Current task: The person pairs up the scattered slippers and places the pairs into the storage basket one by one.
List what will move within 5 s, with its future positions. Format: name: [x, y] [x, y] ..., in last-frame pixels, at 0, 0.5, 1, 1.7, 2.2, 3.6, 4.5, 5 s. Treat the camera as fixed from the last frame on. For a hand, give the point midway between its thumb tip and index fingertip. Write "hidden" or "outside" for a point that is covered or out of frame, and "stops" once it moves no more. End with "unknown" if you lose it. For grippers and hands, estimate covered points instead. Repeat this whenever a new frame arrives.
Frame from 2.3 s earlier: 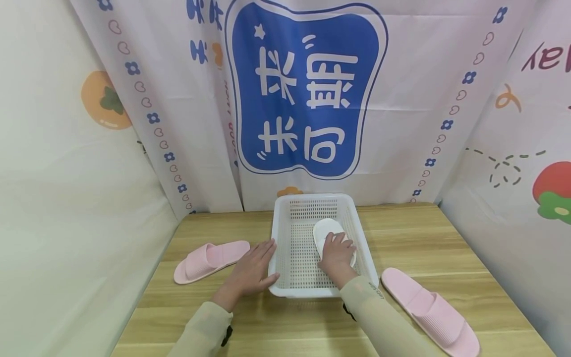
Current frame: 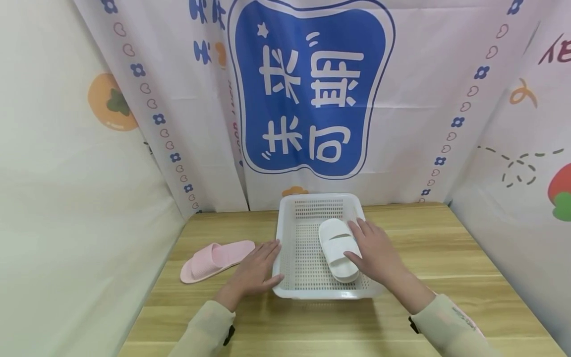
left hand: [274, 259] [268, 256] [247, 251] [221, 250] [210, 255] stops
right hand: [339, 237] [355, 248] [378, 252] [406, 271] [418, 292] [420, 315] [426, 317] [427, 317]

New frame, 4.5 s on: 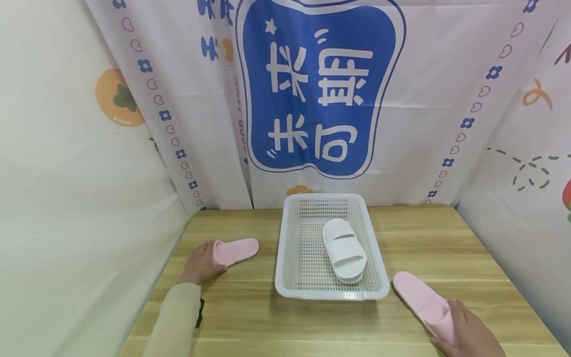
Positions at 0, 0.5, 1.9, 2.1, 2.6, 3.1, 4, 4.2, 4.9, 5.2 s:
pink slipper: [222, 256] [222, 255] [225, 248] [225, 245] [228, 240] [232, 235] [250, 227] [254, 226] [262, 224] [268, 224]
pink slipper: [437, 314] [438, 314] [446, 275] [444, 268] [444, 256] [445, 249] [445, 235] [443, 234] [429, 231] [421, 229]
left hand: [215, 255] [214, 255] [214, 248] [214, 246] [217, 241] [220, 236] [236, 229] [240, 228] [249, 226] [254, 225]
right hand: [431, 321] [432, 321] [441, 278] [441, 271] [439, 261] [438, 253] [436, 241] [435, 240] [420, 237] [412, 236]

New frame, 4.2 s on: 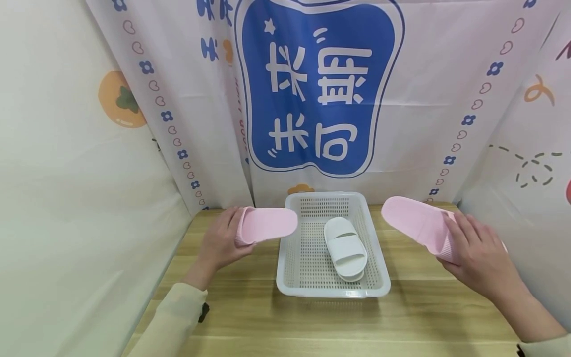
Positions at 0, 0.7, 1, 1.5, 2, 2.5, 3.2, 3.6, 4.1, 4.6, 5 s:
pink slipper: [254, 225] [263, 223] [268, 223] [276, 224] [285, 225] [292, 225] [299, 226] [302, 227] [303, 229] [307, 230] [311, 231]
pink slipper: [439, 231] [425, 228] [416, 226] [405, 227] [393, 228] [385, 229] [374, 231] [369, 233] [361, 235] [356, 237] [351, 237]
left hand: [241, 227] [249, 225] [255, 224] [265, 225] [274, 227] [282, 228] [289, 230] [293, 231] [298, 233] [302, 233] [306, 234]
right hand: [435, 238] [419, 235] [411, 234] [401, 234] [391, 235] [382, 235] [371, 237] [367, 241] [361, 243] [354, 244] [348, 244]

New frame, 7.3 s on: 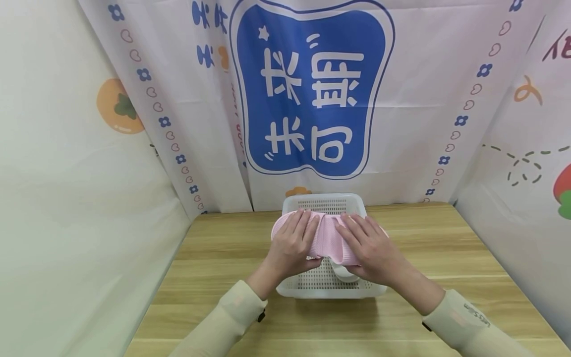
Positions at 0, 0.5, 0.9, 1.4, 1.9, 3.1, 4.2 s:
right hand: [332, 245] [330, 245] [329, 247] [329, 248] [331, 250] [336, 263] [334, 261]

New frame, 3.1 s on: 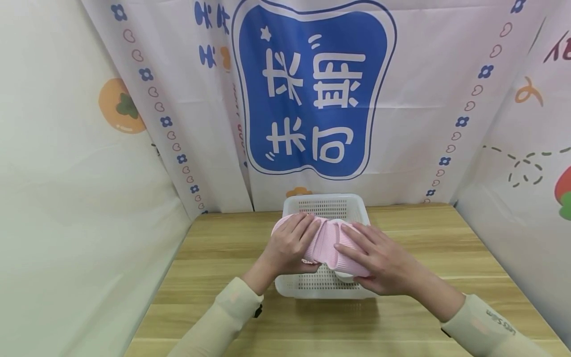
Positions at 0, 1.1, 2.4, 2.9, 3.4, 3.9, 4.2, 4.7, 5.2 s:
pink slipper: [319, 240] [318, 238] [322, 221] [324, 218] [324, 219] [325, 219] [324, 219] [321, 217] [319, 217]
pink slipper: [336, 246] [337, 245] [339, 231] [338, 228] [337, 229] [335, 229] [334, 229] [328, 227] [324, 227]
left hand: [313, 242] [312, 240] [293, 241] [283, 249] [279, 253] [277, 256] [276, 257] unknown
right hand: [338, 263] [335, 261] [342, 248] [340, 244] [337, 244] [333, 241] [330, 240] [322, 237] [316, 233]

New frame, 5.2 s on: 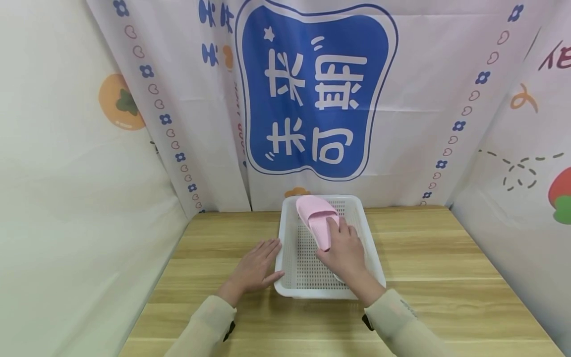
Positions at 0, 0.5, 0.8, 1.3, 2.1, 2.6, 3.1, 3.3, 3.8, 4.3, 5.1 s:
pink slipper: [319, 217] [314, 218] [309, 222] [305, 228] [306, 232] stops
pink slipper: [324, 227] [317, 228] [312, 232] [307, 237] [307, 241] stops
right hand: [316, 233] [307, 233] [300, 233] [295, 235] [294, 239] [292, 241] [291, 245] [291, 246] [292, 246] [292, 250] [291, 251]

